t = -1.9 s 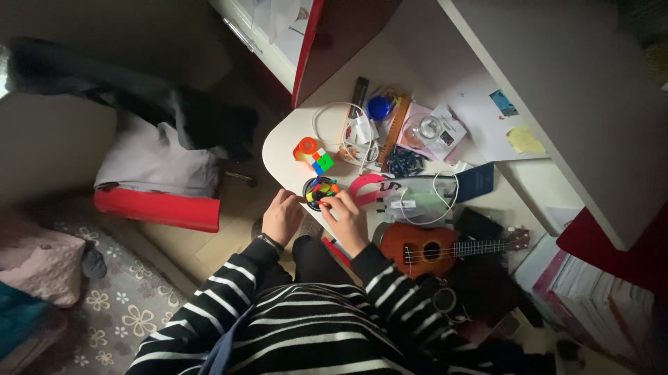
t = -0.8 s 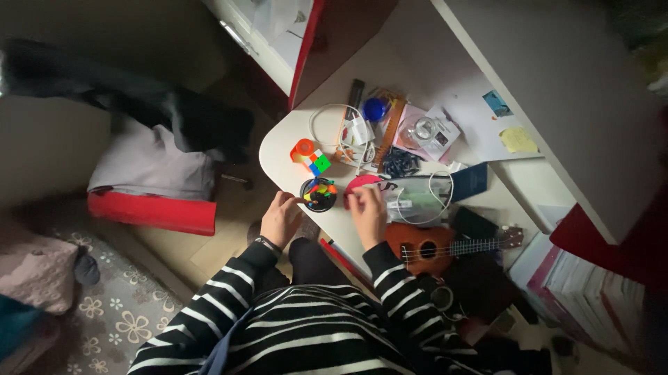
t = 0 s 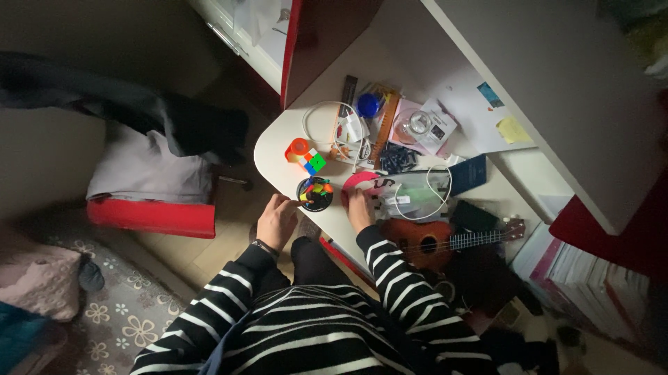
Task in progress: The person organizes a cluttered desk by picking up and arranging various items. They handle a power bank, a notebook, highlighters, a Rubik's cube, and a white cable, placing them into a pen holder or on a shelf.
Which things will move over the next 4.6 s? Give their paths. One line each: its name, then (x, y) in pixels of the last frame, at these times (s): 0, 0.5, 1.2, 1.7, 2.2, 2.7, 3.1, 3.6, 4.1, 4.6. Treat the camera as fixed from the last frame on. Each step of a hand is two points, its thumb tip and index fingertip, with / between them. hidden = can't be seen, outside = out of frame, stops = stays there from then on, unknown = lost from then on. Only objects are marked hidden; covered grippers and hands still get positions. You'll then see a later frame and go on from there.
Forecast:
black mesh pen holder: (315, 194) (315, 194) (315, 194) (315, 194) (315, 194) (315, 194) (312, 188) (318, 195) (318, 198) (343, 206)
pink pen: hidden (340, 184) (288, 165) (285, 168) (326, 213) (335, 190) hidden hidden hidden hidden
left hand: (294, 216)/(299, 204) (294, 214)/(298, 204) (281, 184)/(261, 165) (281, 169)/(274, 169) (322, 225)/(324, 222) (312, 221)/(296, 195) (314, 215)/(296, 185) (318, 211)/(309, 180) (310, 215)/(313, 183) (313, 140)/(312, 126)
right hand: (343, 198)/(350, 194) (337, 189)/(339, 178) (338, 197)/(336, 195) (353, 203)/(351, 199) (327, 219)/(332, 217) (339, 194)/(341, 190) (301, 197)/(304, 198) (333, 222)/(338, 184) (317, 215)/(335, 183) (336, 222)/(365, 190)

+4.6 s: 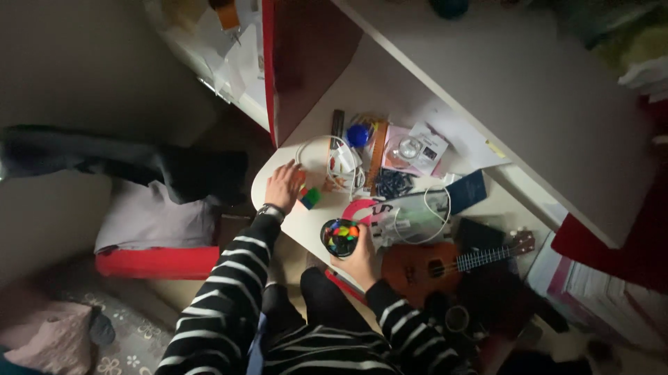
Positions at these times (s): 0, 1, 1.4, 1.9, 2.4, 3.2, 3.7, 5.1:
black mesh pen holder: (340, 237) (311, 122) (312, 125) stops
orange tape dispenser: (301, 187) (301, 187) (301, 187) (301, 187) (313, 203) (272, 176) (286, 152) (290, 155)
left hand: (302, 178)/(300, 164) (307, 197)/(310, 186) (299, 196)/(303, 180) (294, 221)/(287, 197) (307, 210)/(309, 196) (280, 178)/(263, 165) (290, 155)/(274, 142) (293, 227)/(287, 216)
right hand: (331, 257)/(357, 223) (296, 125)/(311, 105) (295, 131)/(320, 105) (335, 226)/(344, 213) (354, 256)/(360, 247) (303, 177)/(307, 172) (309, 199)/(320, 199) (369, 230)/(372, 222)

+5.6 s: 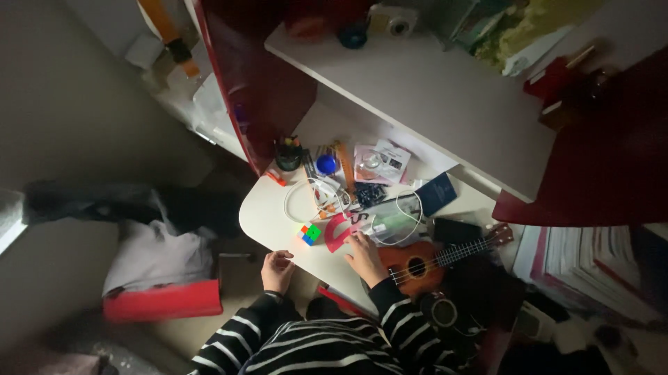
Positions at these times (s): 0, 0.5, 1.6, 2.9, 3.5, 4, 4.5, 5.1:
white charger with cable: (325, 191) (325, 191) (325, 191) (347, 210) (329, 261) (344, 248) (422, 294) (308, 276)
left hand: (291, 264)/(289, 258) (284, 273)/(284, 267) (270, 281)/(269, 276) (345, 233)/(338, 194) (320, 193)/(312, 184) (324, 257)/(322, 249) (315, 292)/(309, 296) (297, 248)/(288, 241)
right hand: (347, 257)/(345, 243) (334, 269)/(333, 253) (346, 192)/(340, 186) (325, 222)/(332, 208) (310, 284)/(314, 252) (334, 253)/(375, 218) (405, 283)/(385, 296) (283, 289)/(310, 248)

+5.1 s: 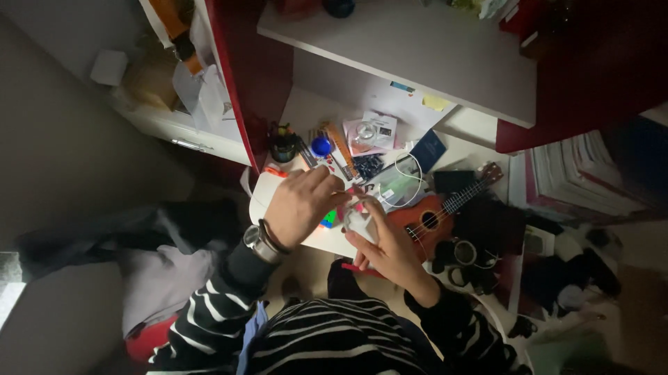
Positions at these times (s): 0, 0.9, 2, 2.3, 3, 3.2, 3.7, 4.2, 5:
white charger with cable: (360, 221) (376, 231) (364, 202) (358, 204) (345, 211) (342, 212) (346, 216) (339, 215) (275, 232)
left hand: (348, 194)/(339, 189) (353, 230)/(332, 221) (344, 235)/(343, 230) (326, 222)/(328, 218) (325, 221)/(326, 222) (324, 223)/(325, 223) (332, 238)/(335, 235) (327, 247)/(318, 253) (282, 245)/(267, 227)
right hand: (344, 235)/(356, 194) (383, 223)/(356, 233) (374, 210)/(371, 179) (368, 205)/(371, 175) (355, 207)/(360, 180) (350, 208)/(359, 179) (340, 211)/(361, 180) (336, 219)/(354, 191) (280, 230)/(277, 220)

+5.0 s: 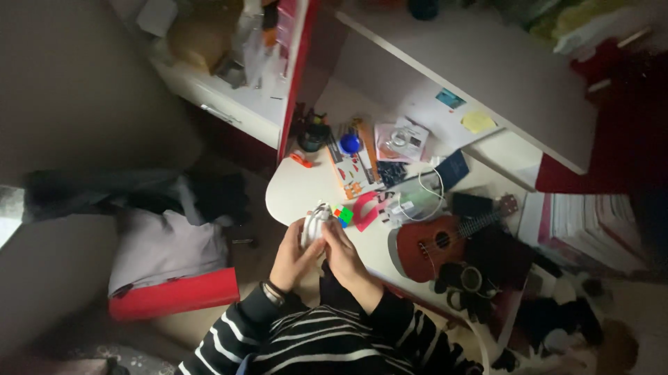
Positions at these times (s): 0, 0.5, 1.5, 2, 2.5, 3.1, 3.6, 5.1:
Rubik's cube: (342, 216) (342, 216) (342, 216) (342, 216) (342, 216) (342, 216) (342, 216) (375, 230)
white charger with cable: (316, 225) (234, 176) (199, 44) (191, 10) (197, 18) (192, 28) stops
small white stick: hidden hidden hidden hidden (190, 92) (309, 229) (352, 266) hidden
left hand: (325, 240)/(309, 218) (244, 178)/(239, 175) (198, 41)/(193, 56) (193, 12)/outside (197, 23)/(177, 11) (208, 159)/(197, 149) (317, 232)/(322, 226) (382, 247)/(387, 215)
right hand: (323, 224)/(319, 213) (276, 218)/(278, 195) (212, 73)/(222, 62) (194, 44)/(198, 34) (198, 95)/(208, 87) (304, 232)/(303, 225) (350, 259)/(350, 254) (363, 245)/(376, 222)

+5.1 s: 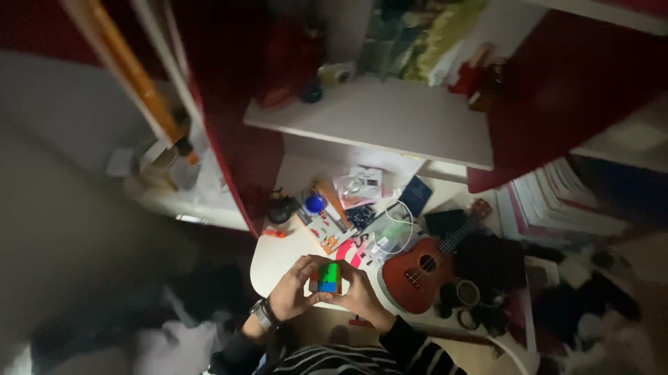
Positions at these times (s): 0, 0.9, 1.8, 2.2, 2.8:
Rubik's cube: (327, 278) (481, 138) (506, 126) stops
small white stick: hidden (405, 256) (392, 301) (365, 294) (374, 210)
left hand: (329, 293)/(328, 262) (483, 143)/(477, 117) (388, 233)/(387, 226) (355, 299)/(355, 296) (343, 310)/(346, 304)
right hand: (319, 296)/(328, 270) (400, 265)/(410, 235) (398, 319)/(395, 303) (375, 302)/(373, 290) (374, 211)/(378, 205)

